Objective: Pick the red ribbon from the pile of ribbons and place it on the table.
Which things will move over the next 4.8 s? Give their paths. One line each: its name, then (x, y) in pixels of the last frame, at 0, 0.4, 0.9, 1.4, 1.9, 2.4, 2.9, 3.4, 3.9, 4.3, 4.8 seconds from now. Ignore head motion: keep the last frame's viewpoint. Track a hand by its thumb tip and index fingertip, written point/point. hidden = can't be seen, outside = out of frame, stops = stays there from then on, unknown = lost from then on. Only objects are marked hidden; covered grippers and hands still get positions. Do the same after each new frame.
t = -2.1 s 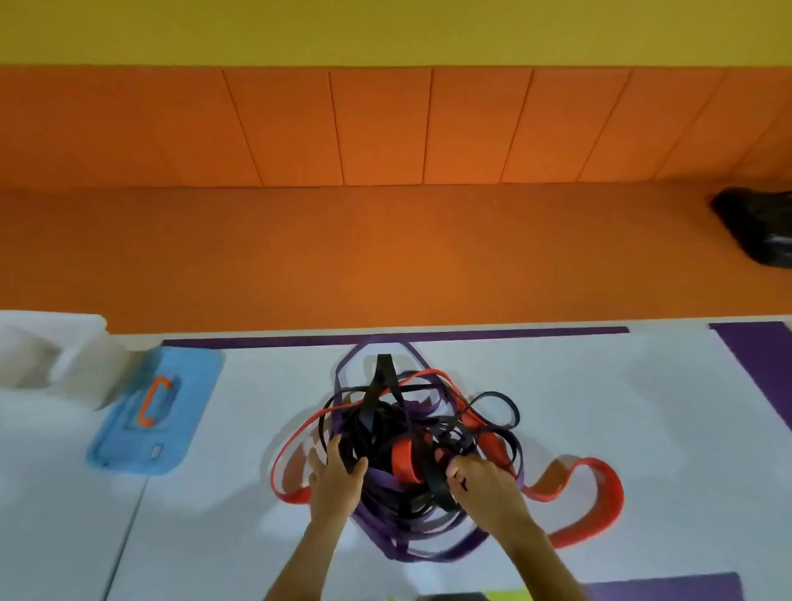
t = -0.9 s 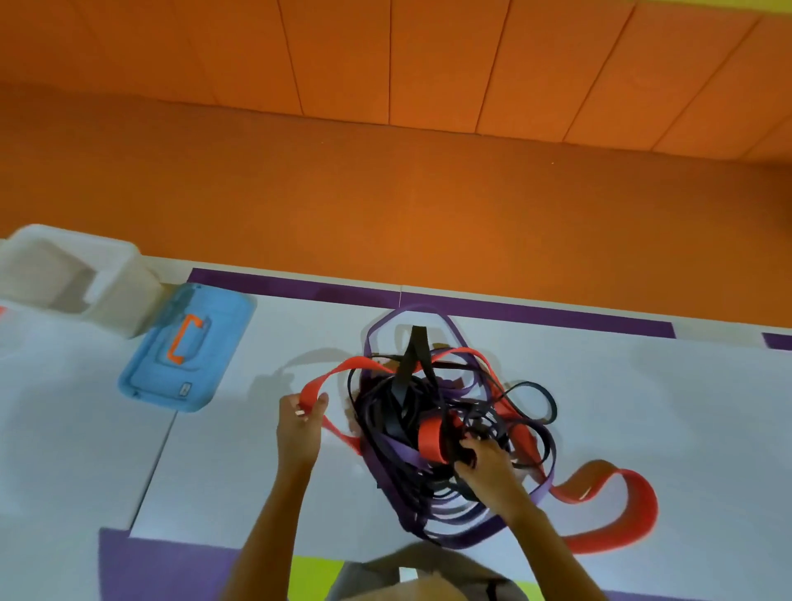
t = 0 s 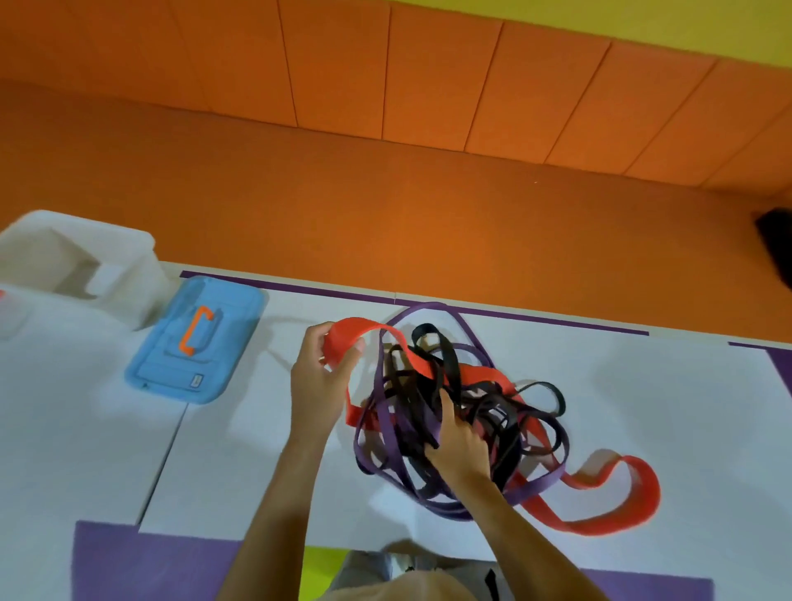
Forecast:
red ribbon: (427, 369) (431, 374) (442, 380) (466, 429) (466, 429) (466, 429) (466, 429) (474, 389) (453, 373) (454, 344) (513, 332)
purple ribbon: (408, 427) (438, 409) (441, 437) (439, 469) (433, 452) (395, 470) (412, 412) (430, 449) (438, 445) (439, 437) (458, 427)
tangle of black ribbons: (445, 415) (448, 429) (446, 426) (450, 430) (452, 434) (432, 442) (423, 442) (441, 452) (426, 457) (431, 455) (434, 460)
left hand: (360, 338)/(345, 327) (343, 389)/(333, 375) (366, 424)/(346, 392) (444, 441)/(410, 402) (383, 438)/(383, 396) (355, 436)/(368, 411) (374, 424)/(366, 420) (407, 418)/(414, 413) (387, 447)/(413, 429) (394, 437)/(412, 432) (497, 370)/(474, 323)
right hand: (430, 442)/(446, 390) (515, 433)/(511, 411) (468, 418)/(488, 391) (502, 451)/(492, 425) (538, 447)/(532, 426) (495, 457)/(487, 465) (486, 396)/(489, 363) (475, 408)/(474, 395) (505, 357)/(501, 348) (531, 316)/(528, 306) (508, 333)/(510, 320)

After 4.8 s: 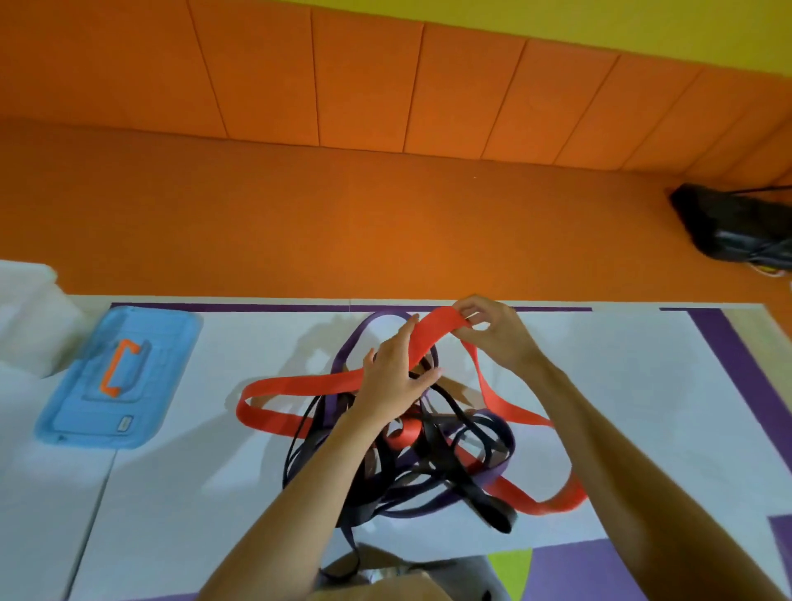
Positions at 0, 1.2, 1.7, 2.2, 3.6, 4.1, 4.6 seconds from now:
red ribbon: (433, 327) (503, 395) (446, 431) (380, 488) (360, 524) (372, 506) (398, 485)
purple ribbon: (396, 452) (396, 452) (396, 452) (396, 452) (355, 419) (352, 410) (407, 352)
tangle of black ribbons: (396, 465) (396, 465) (396, 465) (396, 465) (368, 448) (384, 445) (430, 413)
left hand: (442, 365)/(415, 321) (424, 400)/(415, 377) (373, 478)/(363, 457) (298, 565)/(285, 531) (280, 552)/(254, 497) (305, 530)/(291, 461) (348, 487)/(333, 432)
right hand: (448, 327)/(449, 314) (558, 438)/(563, 420) (500, 439)/(503, 447) (451, 469)/(434, 403) (321, 482)/(305, 462) (366, 404)/(370, 391) (437, 363)/(438, 350)

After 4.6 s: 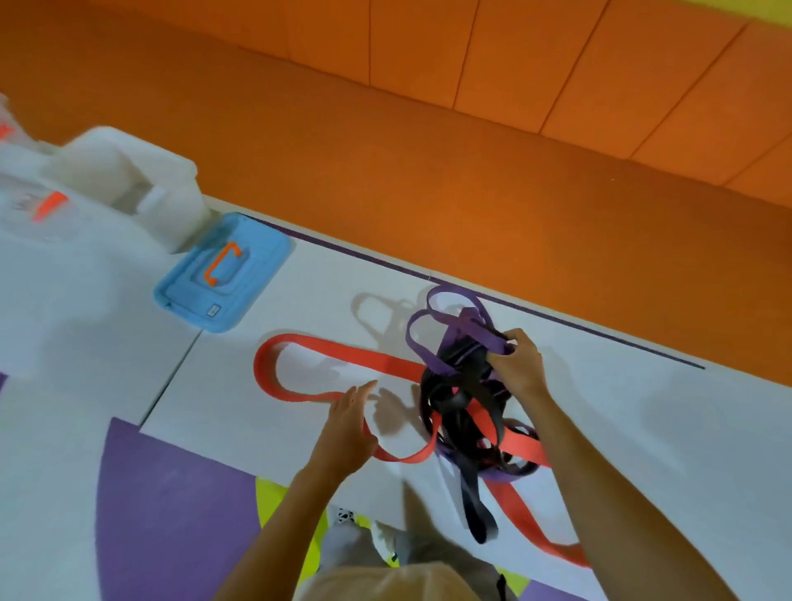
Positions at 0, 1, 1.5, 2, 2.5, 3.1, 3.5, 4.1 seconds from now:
red ribbon: (415, 456) (402, 370) (402, 370) (402, 370) (394, 424) (399, 368) (390, 375) (399, 445)
purple ribbon: (464, 335) (520, 378) (448, 356) (451, 362) (449, 357) (492, 349) (484, 356) (490, 373)
tangle of black ribbons: (468, 403) (466, 412) (450, 410) (467, 418) (464, 416) (496, 406) (479, 398) (480, 410)
left hand: (367, 436)/(370, 383) (449, 424)/(441, 385) (410, 404)/(428, 393) (398, 445)/(416, 366) (369, 391)/(384, 387) (315, 330)/(320, 326) (342, 339)/(333, 337) (358, 411)/(361, 361)
right hand: (492, 358)/(498, 345) (522, 403)/(502, 362) (426, 407)/(472, 376) (477, 406)/(501, 388) (469, 399)/(500, 379) (534, 374)/(590, 367) (514, 388)/(575, 372) (479, 446)/(536, 423)

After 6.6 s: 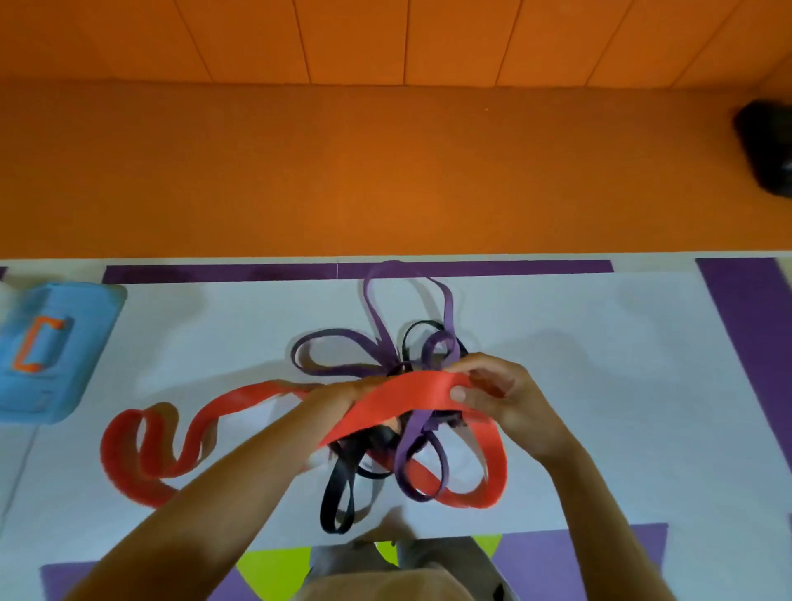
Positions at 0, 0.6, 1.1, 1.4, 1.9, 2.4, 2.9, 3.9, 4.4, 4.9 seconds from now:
red ribbon: (390, 397) (356, 385) (329, 415) (297, 428) (286, 416) (297, 430) (269, 468) (199, 454) (242, 431) (218, 454)
right hand: (450, 391)/(445, 375) (449, 357)/(443, 344) (426, 482)/(440, 455) (362, 539)/(384, 505) (316, 515)/(336, 514) (438, 519)/(417, 498) (405, 571)/(416, 567) (233, 497)/(212, 487) (333, 458)/(315, 444) (351, 477)/(302, 467)

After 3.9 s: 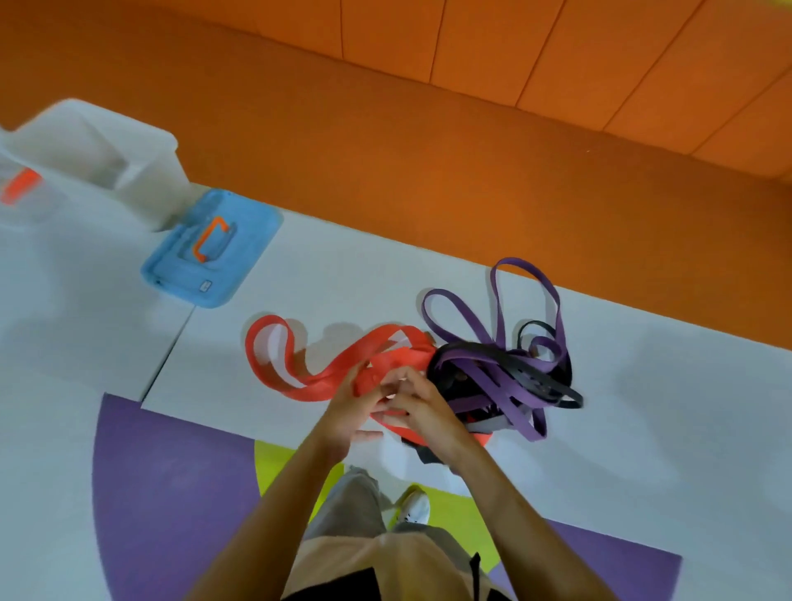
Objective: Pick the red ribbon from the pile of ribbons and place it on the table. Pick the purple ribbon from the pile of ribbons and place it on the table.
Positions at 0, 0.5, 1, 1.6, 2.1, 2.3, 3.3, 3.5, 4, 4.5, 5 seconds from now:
red ribbon: (365, 362) (384, 361) (368, 372) (380, 378) (385, 386) (386, 383) (368, 387) (356, 373) (346, 367) (338, 362) (331, 345)
purple ribbon: (495, 366) (495, 366) (495, 366) (498, 377) (510, 366) (507, 366) (529, 364) (520, 365) (515, 360) stops
tangle of black ribbons: (489, 378) (489, 378) (489, 378) (500, 397) (514, 390) (518, 385) (517, 404) (515, 396) (503, 397) (503, 397) (498, 393)
left hand: (391, 385)/(371, 359) (380, 406)/(386, 365) (387, 429)/(395, 349) (416, 413)/(408, 402) (409, 433)/(404, 430) (417, 445)/(417, 431) (367, 416)/(364, 390) (336, 380)/(334, 362) (362, 426)/(378, 370) (301, 362)/(328, 355) (325, 351)/(340, 312)
right hand: (392, 405)/(380, 390) (454, 406)/(437, 390) (457, 429)/(414, 408) (476, 444)/(455, 442) (500, 427)/(487, 399) (536, 380)/(534, 357) (478, 407)/(472, 395) (461, 392)/(452, 391) (424, 387)/(416, 394) (427, 382)/(429, 398) (505, 383)/(504, 375)

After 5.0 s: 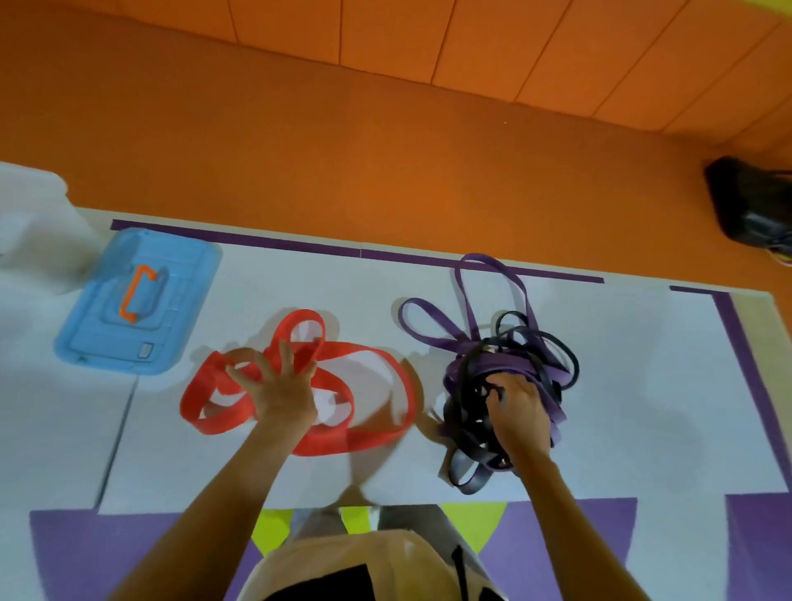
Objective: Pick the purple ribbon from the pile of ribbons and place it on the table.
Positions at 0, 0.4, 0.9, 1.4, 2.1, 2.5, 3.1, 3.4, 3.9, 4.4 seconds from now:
red ribbon: (309, 384) (281, 371) stops
purple ribbon: (501, 363) (508, 366) (539, 371) (493, 359) (492, 368) (499, 383) (538, 385) (536, 392) (524, 389) (554, 391)
tangle of black ribbons: (495, 403) (497, 410) (522, 417) (521, 431) (511, 436) stops
left hand: (308, 397)/(315, 350) (428, 387)/(441, 354) (517, 388)/(501, 360) (448, 368)/(441, 367) (438, 405)/(445, 382) (459, 412)/(478, 397) (507, 407)/(492, 358) (527, 406)/(525, 384) (506, 417)/(509, 416) (556, 414)/(544, 363)
right hand: (499, 391)/(495, 382) (529, 419)/(555, 383) (563, 399)/(566, 379) (521, 386)/(525, 346) (531, 381)/(535, 369) (517, 381)/(517, 344) (575, 389)/(578, 372) (543, 411)/(539, 386) (538, 392)/(539, 357) (569, 385)/(574, 372)

